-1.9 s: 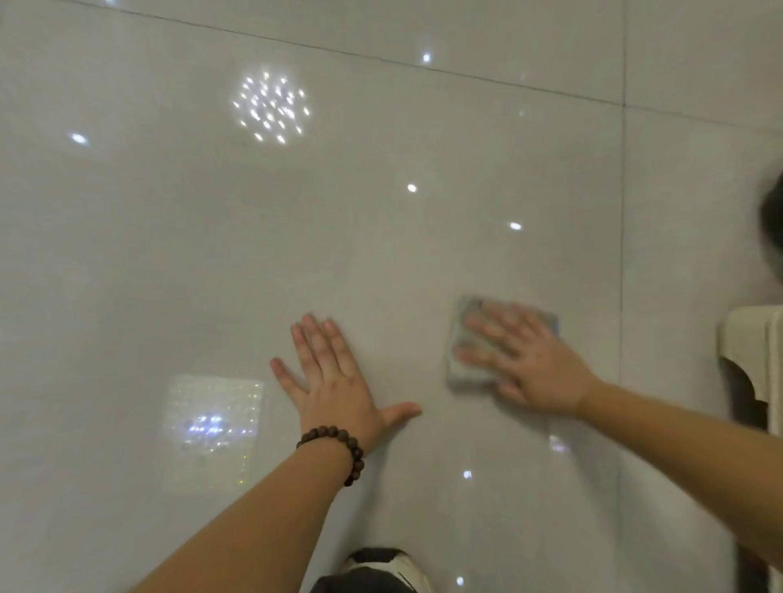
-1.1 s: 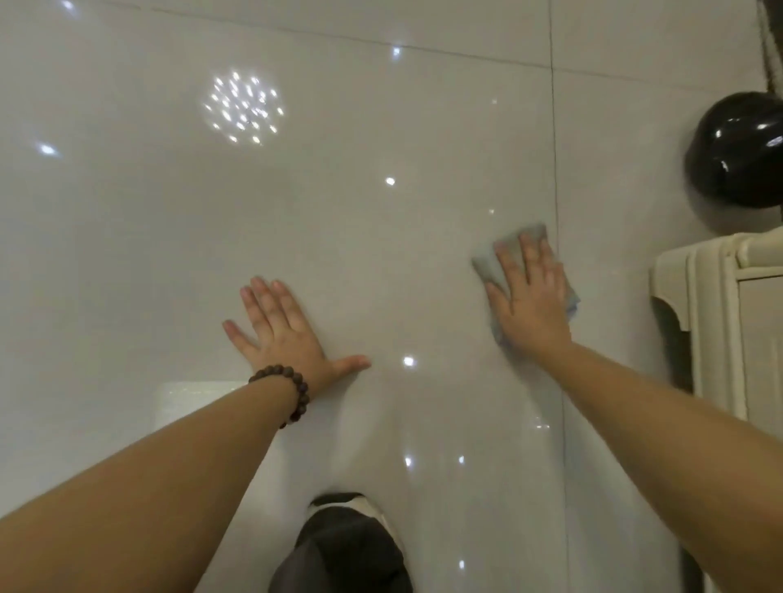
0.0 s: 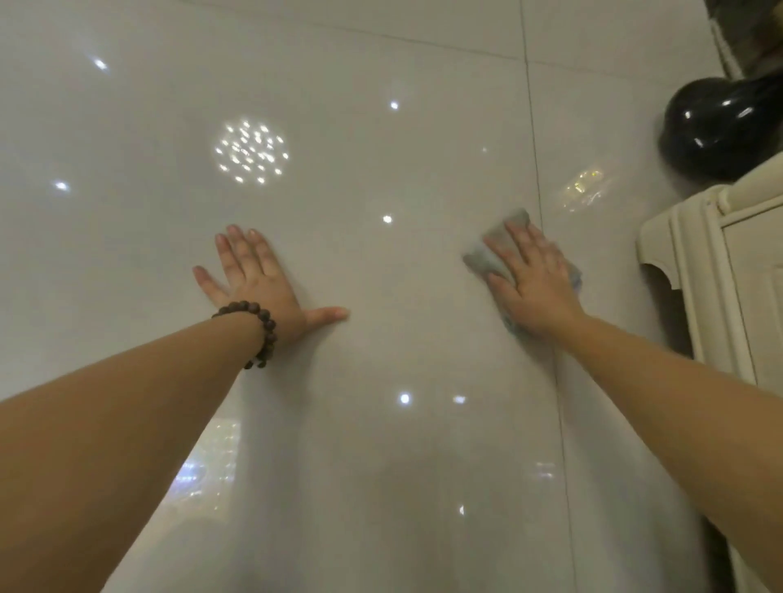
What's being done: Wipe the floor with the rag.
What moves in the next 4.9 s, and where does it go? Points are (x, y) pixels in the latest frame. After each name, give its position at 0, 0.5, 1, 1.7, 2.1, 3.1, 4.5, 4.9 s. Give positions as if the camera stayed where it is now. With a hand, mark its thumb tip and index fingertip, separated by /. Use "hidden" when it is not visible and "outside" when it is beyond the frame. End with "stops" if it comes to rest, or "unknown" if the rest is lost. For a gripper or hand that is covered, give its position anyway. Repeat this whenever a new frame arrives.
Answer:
folded gray and blue rag: (522, 268) (435, 367) (300, 408) (289, 224) (289, 221) outside (17, 336) outside
left hand: (351, 311)/(250, 230) (288, 337)/(169, 287) (142, 392)/outside (130, 387)/outside outside (16, 407)/outside outside outside
right hand: (487, 267)/(485, 227) (400, 387)/(387, 346) (283, 456)/(247, 429) (237, 223)/(250, 184) (237, 221)/(251, 182) outside outside outside

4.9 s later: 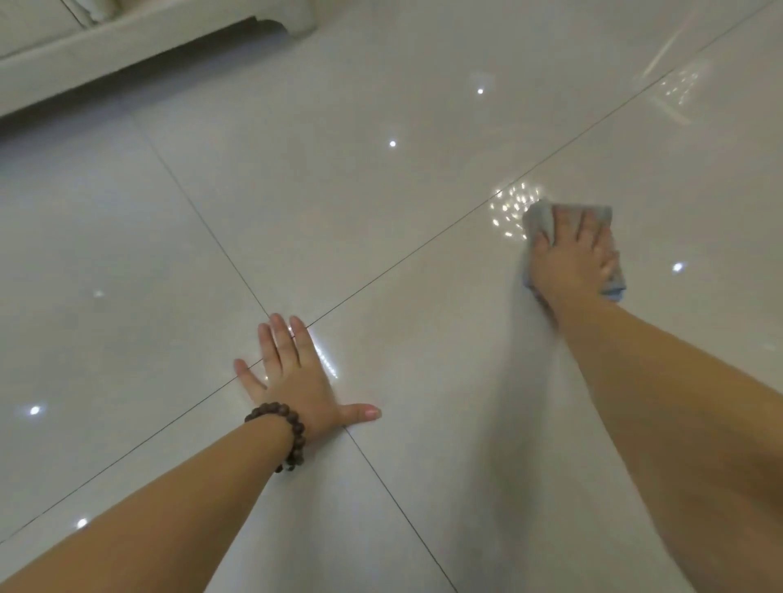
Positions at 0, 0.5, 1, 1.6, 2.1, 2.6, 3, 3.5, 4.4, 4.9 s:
folded gray and blue rag: (573, 251) (437, 226) (415, 338) (624, 386) (714, 452) outside outside outside outside outside
left hand: (385, 405)/(287, 317) (390, 403)/(285, 315) (389, 409)/(292, 318) (465, 561)/(377, 416) (486, 582)/(401, 417) outside/(565, 560) outside/(566, 563) outside/(561, 558) outside outside
right hand: (542, 230)/(568, 207) (402, 223)/(413, 191) (391, 368)/(373, 333) (587, 378)/(590, 336) (674, 446)/(674, 396) (746, 591)/(744, 531) outside outside outside outside

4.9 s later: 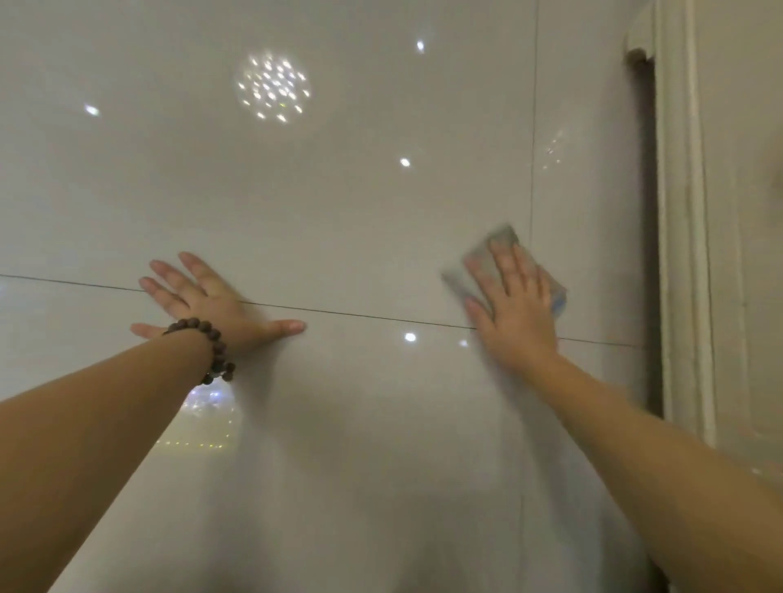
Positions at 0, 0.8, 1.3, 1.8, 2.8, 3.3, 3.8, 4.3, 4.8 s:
folded gray and blue rag: (505, 289) (459, 398) (341, 185) (208, 199) (58, 272) outside (173, 404) (90, 438) outside
left hand: (314, 330)/(192, 256) (259, 347)/(138, 287) (201, 385)/(44, 358) (196, 379)/(35, 359) (60, 413)/outside (60, 408)/outside (57, 410)/outside outside outside
right hand: (470, 298)/(471, 257) (423, 419)/(417, 374) (300, 196)/(301, 159) (170, 219)/(157, 184) (37, 314)/(9, 277) outside (167, 454)/(131, 424) (77, 487)/(42, 458) outside

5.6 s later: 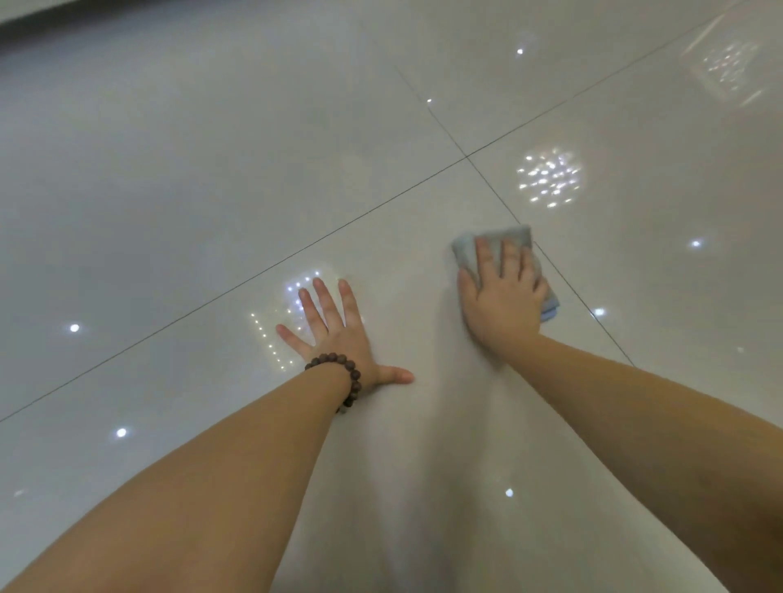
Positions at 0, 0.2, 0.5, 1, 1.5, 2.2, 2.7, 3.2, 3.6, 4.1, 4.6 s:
folded gray and blue rag: (504, 279) (506, 325) (495, 364) (311, 293) (358, 349) (565, 514) outside outside outside (563, 586) outside
left hand: (420, 376)/(335, 280) (419, 377)/(335, 280) (317, 338)/(267, 285) (285, 337)/(256, 291) (282, 340)/(257, 291) (283, 340)/(258, 294) (452, 543)/(428, 460) (448, 540)/(426, 458) (448, 546)/(430, 461) (446, 540)/(429, 460) (445, 538)/(431, 461)
right hand: (464, 271)/(481, 239) (479, 338)/(483, 300) (457, 346)/(493, 329) (283, 314)/(277, 274) (338, 364)/(331, 323) (537, 487)/(568, 460) outside outside outside/(517, 553) (530, 577)/(556, 534) outside

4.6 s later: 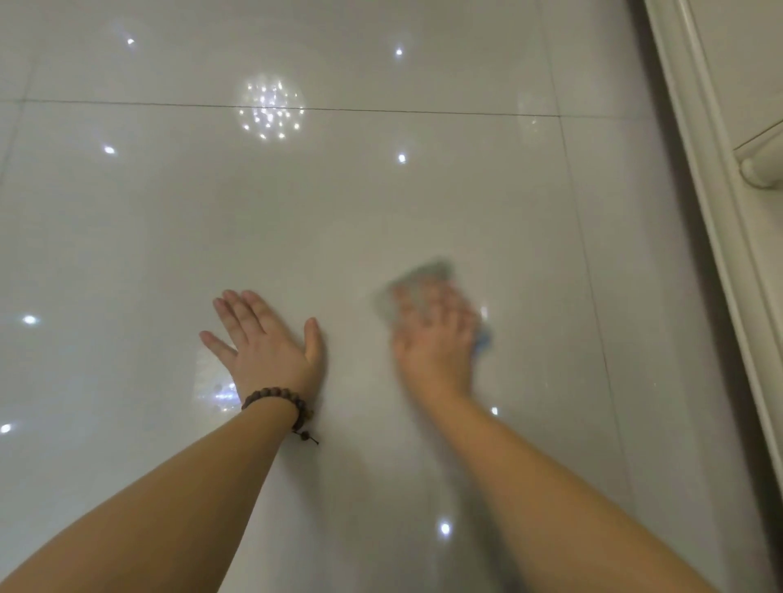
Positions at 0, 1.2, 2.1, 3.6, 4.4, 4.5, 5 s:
folded gray and blue rag: (434, 317) (641, 410) (436, 457) (238, 541) (187, 506) (188, 520) (125, 388)
left hand: (304, 322)/(242, 297) (298, 461)/(224, 441) (294, 462)/(223, 442) (116, 573)/(29, 575) (104, 577)/(31, 568) outside/(41, 563) outside
right hand: (404, 328)/(407, 288) (608, 379)/(639, 362) (416, 483)/(399, 442) (223, 588)/(200, 551) (156, 534)/(142, 490) (159, 556)/(143, 513) (80, 414)/(86, 368)

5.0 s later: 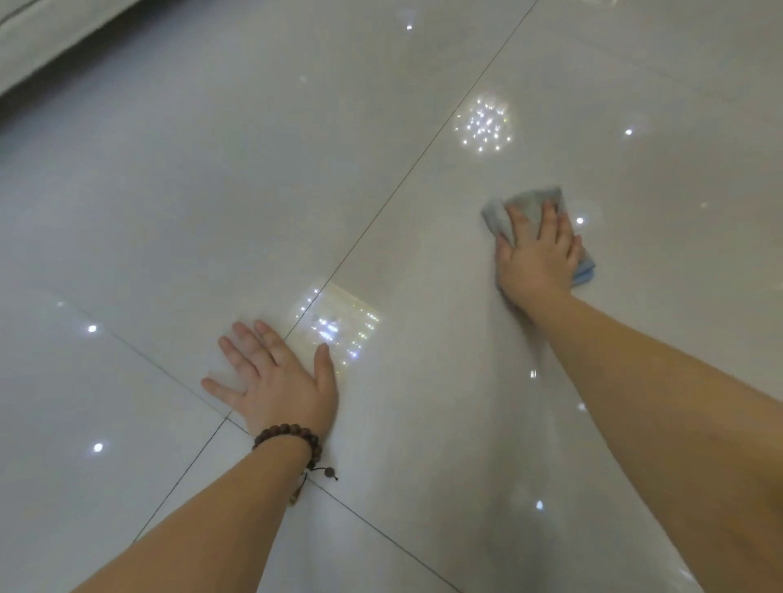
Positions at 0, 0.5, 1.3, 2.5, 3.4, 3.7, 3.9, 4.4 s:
folded gray and blue rag: (538, 241) (487, 157) (514, 267) (408, 349) (346, 435) (643, 482) (509, 468) outside
left hand: (316, 345)/(252, 326) (316, 346)/(252, 326) (314, 347)/(252, 328) (250, 465)/(197, 433) (247, 464)/(197, 434) (262, 462)/(197, 437) (262, 463)/(197, 436) outside/(393, 561)
right hand: (497, 240)/(507, 212) (455, 151)/(465, 126) (482, 283)/(478, 251) (380, 355)/(369, 322) (325, 461)/(309, 422) (597, 460)/(618, 425) (470, 468)/(490, 421) outside

